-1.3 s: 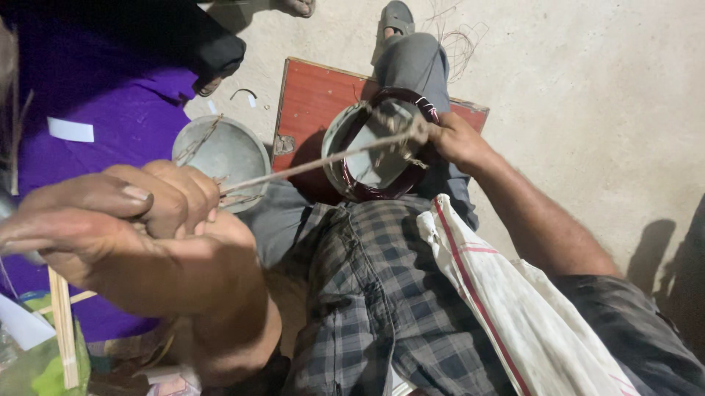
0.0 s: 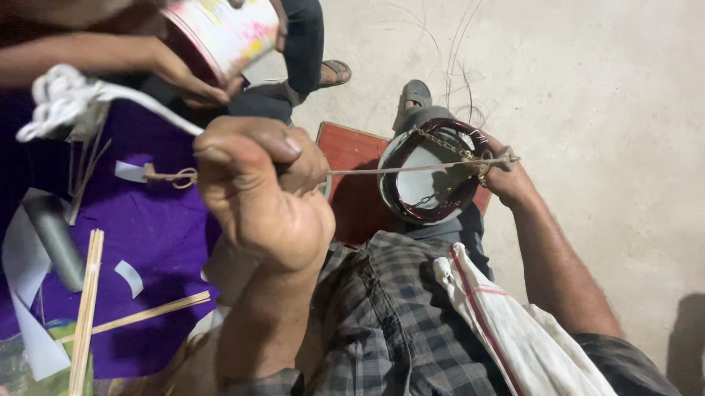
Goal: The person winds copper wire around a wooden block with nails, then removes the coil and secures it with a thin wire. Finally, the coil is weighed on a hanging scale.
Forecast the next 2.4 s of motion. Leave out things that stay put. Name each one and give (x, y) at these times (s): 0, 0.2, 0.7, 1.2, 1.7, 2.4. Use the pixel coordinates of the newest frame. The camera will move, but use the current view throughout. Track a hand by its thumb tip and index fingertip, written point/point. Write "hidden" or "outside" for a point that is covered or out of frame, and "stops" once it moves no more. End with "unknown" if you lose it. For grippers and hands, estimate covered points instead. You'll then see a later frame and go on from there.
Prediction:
metal two-pan hanging scale: (344, 173) (337, 171) (342, 151) (362, 130) (365, 130) (332, 142)
copper wire coil: (436, 171) (433, 169) (435, 158) (440, 152) (443, 156) (435, 158)
left hand: (219, 152)/(275, 156) (216, 149)/(277, 162) (197, 140)/(275, 153) (170, 118)/(266, 138) (184, 104)/(267, 126) (163, 100)/(252, 125)
right hand: (464, 161)/(465, 134) (463, 155)/(470, 144) (469, 147)/(472, 135) (472, 141)/(474, 134) stops

